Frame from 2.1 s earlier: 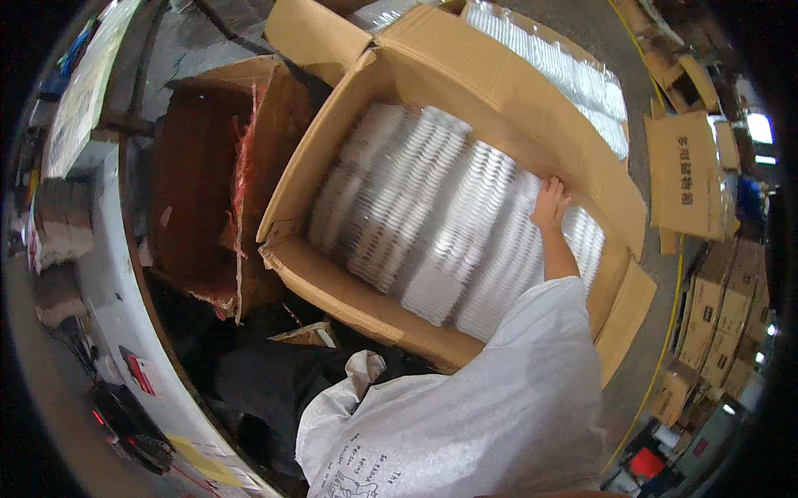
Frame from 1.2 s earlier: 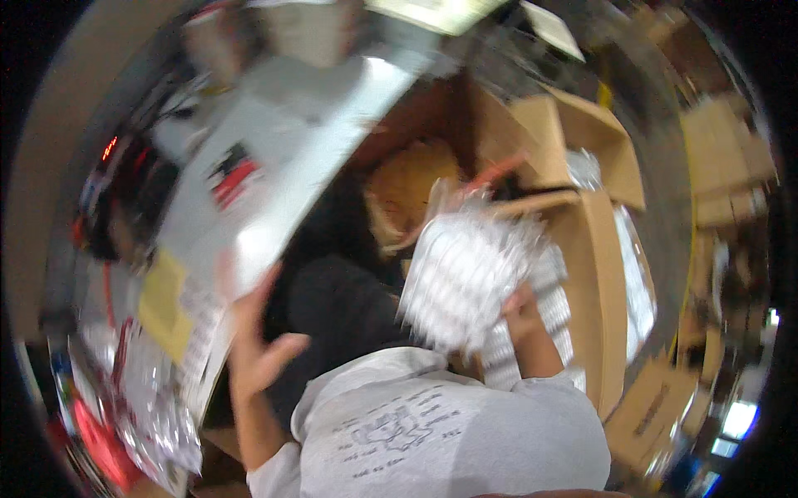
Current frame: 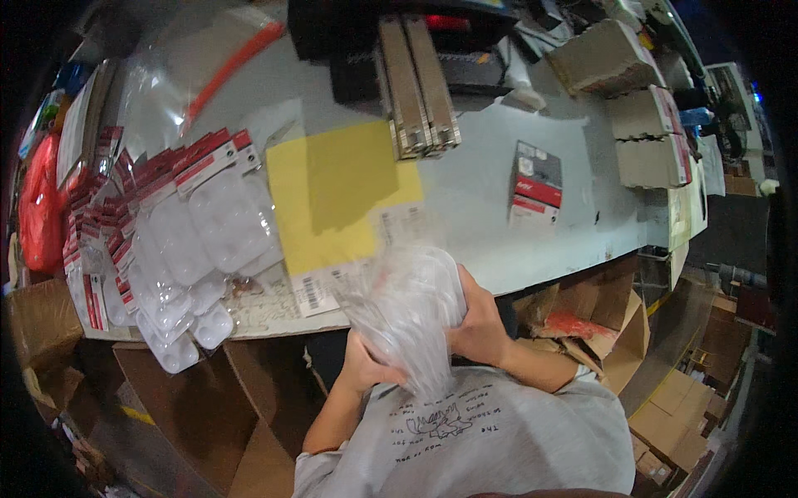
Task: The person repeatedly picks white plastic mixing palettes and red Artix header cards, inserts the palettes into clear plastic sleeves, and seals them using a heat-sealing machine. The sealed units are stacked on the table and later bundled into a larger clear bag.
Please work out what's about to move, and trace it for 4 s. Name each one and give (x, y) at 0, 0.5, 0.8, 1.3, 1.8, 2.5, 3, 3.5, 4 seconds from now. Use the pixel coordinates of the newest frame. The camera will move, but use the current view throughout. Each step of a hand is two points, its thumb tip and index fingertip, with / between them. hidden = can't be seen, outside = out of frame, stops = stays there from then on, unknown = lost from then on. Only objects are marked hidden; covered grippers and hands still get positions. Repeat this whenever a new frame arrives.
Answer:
stack of bagged white palettes: (393, 330) (405, 284) (424, 269) (431, 268) stops
stack of bagged white palettes: (430, 299) (507, 272) (499, 258) stops
white palette in clear sleeve: hidden hidden hidden (413, 278) (418, 275) (431, 293) (441, 292) (421, 279) (416, 235)
red Artix header card: (537, 184) (537, 184) (537, 184) (530, 189) (532, 193) (571, 179) (455, 211) (417, 201) (395, 153)
left hand: (407, 378)/(385, 287) (409, 290)/(356, 256) (403, 288)/(353, 253) (382, 245)/(359, 236) (371, 240)/(358, 242) (409, 245)/(414, 235) (421, 245)/(423, 250) (373, 225)/(381, 228) (359, 179)/(363, 200)
right hand: (429, 324)/(438, 270) (487, 266)/(504, 215) (480, 262)/(508, 219) (517, 235)/(530, 154) (511, 244)/(532, 163) (555, 191)/(558, 168) (451, 242)/(459, 207) (472, 226)/(465, 233) (455, 172)/(447, 187)

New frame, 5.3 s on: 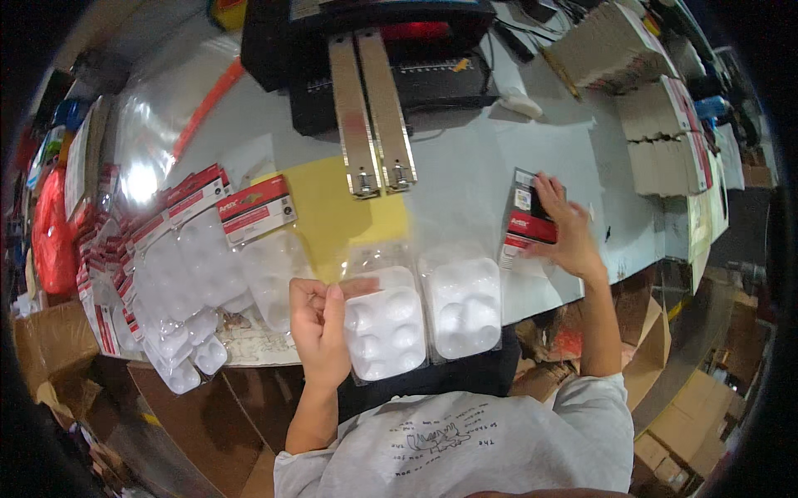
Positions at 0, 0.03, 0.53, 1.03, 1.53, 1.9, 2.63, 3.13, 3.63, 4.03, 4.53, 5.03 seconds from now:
white palette in clear sleeve: (384, 320) (386, 322) (404, 341) (421, 351) (406, 342) (399, 339) (399, 337) (392, 269) (257, 290) stops
red Artix header card: (530, 218) (530, 218) (528, 219) (442, 273) (407, 255) (387, 249) (384, 246) (369, 180) (225, 225) stops
white palette in clear sleeve: hidden hidden hidden hidden hidden hidden hidden hidden (385, 311) (408, 340) (408, 337) (391, 335)
red Artix header card: hidden hidden hidden (533, 222) (533, 222) (533, 222) (533, 222) (533, 222) (529, 222) (422, 258) (418, 270) (379, 249)
left hand: (338, 281)/(333, 285) (338, 285)/(335, 288) (362, 286)/(376, 275) (398, 306)/(404, 299) (360, 288)/(372, 291) (342, 284)/(360, 285) (337, 274)/(356, 280) (321, 216)/(335, 222) (351, 281)/(335, 278) (386, 301)/(394, 297) (382, 301)/(384, 303) (333, 279)/(349, 285)
right hand: (527, 231)/(541, 166) (524, 245)/(537, 180) (519, 249)/(533, 191) (445, 293)/(458, 263) (457, 268)/(465, 237) (457, 279)/(450, 287) (445, 266)/(444, 281) (433, 199)/(426, 210) (520, 244)/(531, 186) (419, 291)/(439, 242) (412, 290)/(427, 247) (443, 273)/(441, 288)

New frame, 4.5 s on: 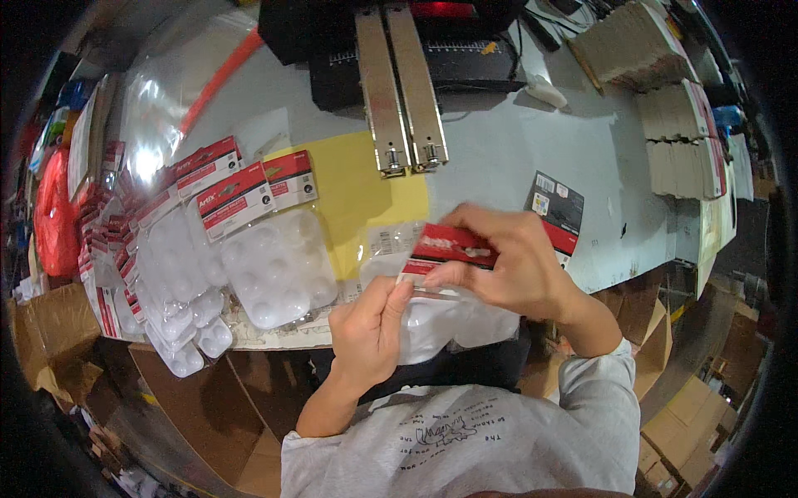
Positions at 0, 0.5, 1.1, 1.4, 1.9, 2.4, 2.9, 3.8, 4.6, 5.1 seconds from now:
white palette in clear sleeve: (426, 324) (406, 321) (416, 291) (417, 289) (408, 260) (298, 248) stops
red Artix header card: (451, 254) (405, 230) (401, 199) (399, 193) (388, 160) (271, 175) stops
white palette in clear sleeve: hidden hidden hidden hidden hidden (410, 297) (456, 321) (420, 312) (408, 250) (411, 251)
red Artix header card: (555, 214) (555, 214) (555, 214) (555, 214) (555, 214) (543, 216) (499, 240) (431, 229) (387, 156) (393, 155)
left hand: (403, 286)/(404, 288) (351, 261)/(367, 268) (353, 231)/(367, 253) (360, 224)/(375, 241) (347, 196)/(359, 210) (401, 275)/(375, 258) (424, 278)/(427, 273) (368, 262)/(379, 260) (349, 192)/(362, 199) (349, 196)/(361, 205)
right hand: (436, 275)/(452, 232) (467, 259)/(463, 274) (469, 213)/(466, 231) (461, 206)/(463, 222) (450, 177)/(448, 192) (534, 259)/(558, 186) (492, 280)/(499, 222) (479, 266)/(474, 275) (451, 181)/(438, 192) (453, 181)/(439, 190)

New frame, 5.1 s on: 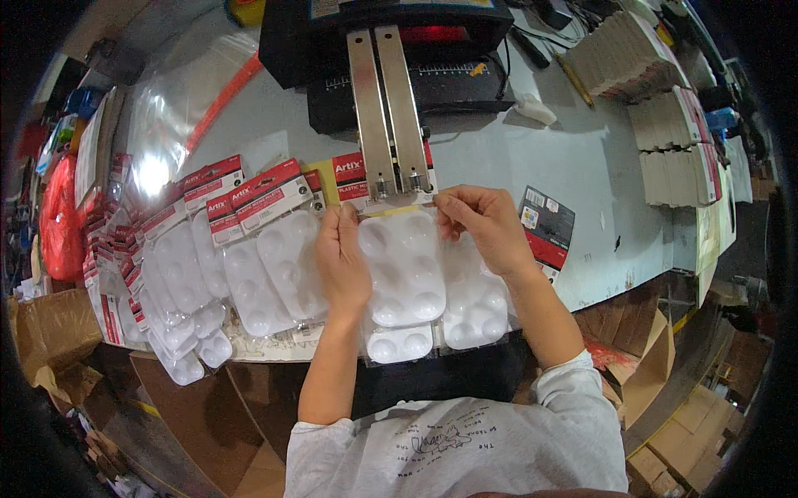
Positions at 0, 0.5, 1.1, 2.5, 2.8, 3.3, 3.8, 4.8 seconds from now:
white palette in clear sleeve: (294, 265) (290, 245) (298, 254) (298, 254) (298, 254) (298, 254) (298, 254) hidden
red Artix header card: (272, 194) (262, 192) (263, 179) stops
white palette in clear sleeve: (403, 268) (238, 260) (219, 268) stops
red Artix header card: (383, 177) (200, 213) stops
white palette in clear sleeve: hidden (390, 313) (396, 323) (405, 326) (403, 268) (264, 274) (267, 280) (267, 280)
red Artix header card: (545, 229) (540, 227) (567, 213) (395, 243) (383, 177) (246, 208) stops
white palette in clear sleeve: hidden hidden hidden hidden hidden (474, 281) (459, 305) (408, 327)
red Artix header card: hidden hidden hidden (547, 224) (547, 224) (536, 224) (558, 215) (521, 223)
left hand: (346, 215)/(357, 224) (305, 279)/(307, 246) (361, 288)/(356, 290) (352, 271)/(362, 276) (345, 204)/(355, 220) (288, 238)/(258, 228) (424, 262)/(430, 261) (373, 197)/(374, 176)
right hand: (443, 201)/(431, 209) (527, 268)/(552, 189) (549, 221)/(560, 189) (452, 262)/(449, 274) (443, 192)/(436, 204) (529, 257)/(558, 182) (535, 238)/(553, 194) (430, 191)/(423, 140)

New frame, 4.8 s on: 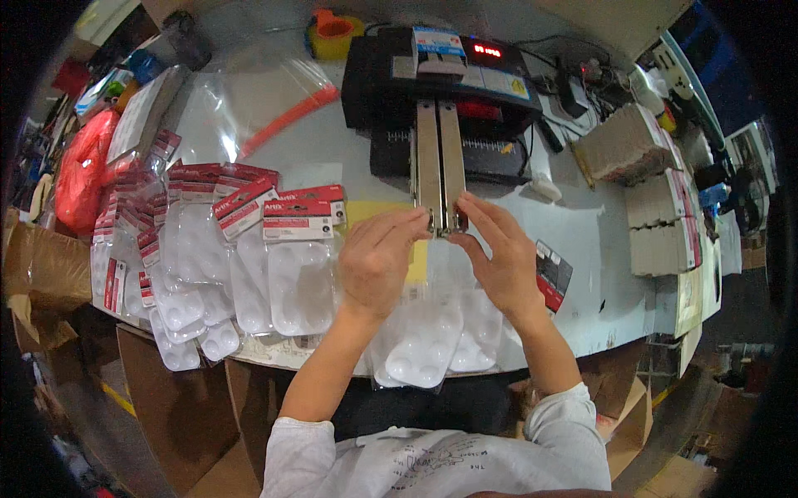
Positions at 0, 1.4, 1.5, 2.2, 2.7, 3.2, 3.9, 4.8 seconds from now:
strip of staples: hidden hidden (449, 72) (426, 302) (501, 303) (456, 272) (451, 254) (449, 259)
strip of staples: hidden hidden (444, 72) (419, 305) (399, 330) (401, 329) (434, 269) hidden
metal stapler magazine tray: (431, 227) (425, 275) (425, 275) (425, 275) (425, 275) (425, 275) (426, 278) (426, 233)
metal stapler magazine tray: (455, 227) (450, 270) (450, 270) (450, 270) (450, 270) (450, 270) (450, 270) (449, 263)
left hand: (414, 234)/(421, 217) (386, 338)/(386, 328) (388, 336)/(388, 325) (396, 336)/(380, 303) (384, 332)/(384, 320) (386, 328)/(387, 319) (436, 330)/(411, 294) (413, 238)/(387, 207)
right hand: (458, 239)/(463, 197) (452, 60)/(452, 50) (449, 71)/(451, 60) (450, 319)/(444, 297) (492, 314)/(503, 297) (451, 309)/(460, 279) (449, 293)/(447, 274) (449, 284)/(471, 267)

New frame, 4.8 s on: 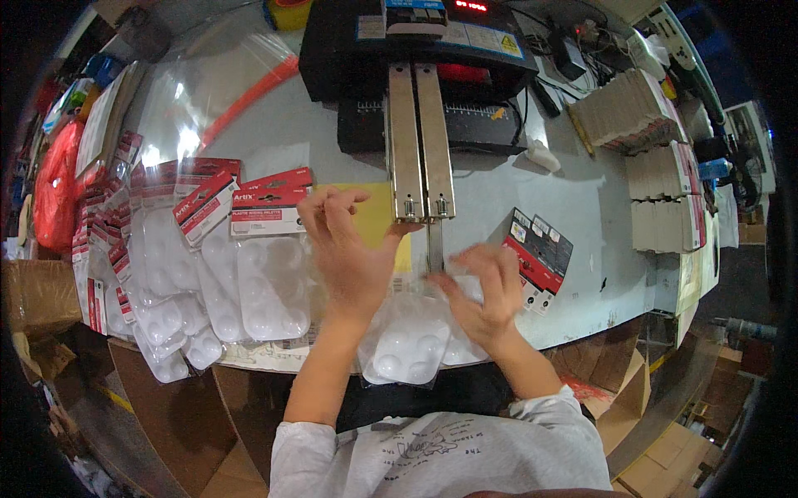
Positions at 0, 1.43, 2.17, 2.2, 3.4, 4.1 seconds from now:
white palette in clear sleeve: (273, 288) (411, 377) (425, 417) (428, 416) (433, 429) (457, 396)
red Artix header card: (268, 212) (423, 297) (433, 342) (439, 342) (429, 412) (461, 343)
left hand: (393, 223)/(359, 193) (377, 325)/(387, 323) (402, 361)/(392, 329) (402, 361)/(387, 326) (439, 410)/(420, 414) (457, 404)/(452, 364)
right hand: (436, 273)/(461, 257) (451, 325)/(436, 313) (475, 370)/(467, 362) (478, 371)/(471, 367) (453, 392)/(441, 389) (435, 431)/(468, 366)

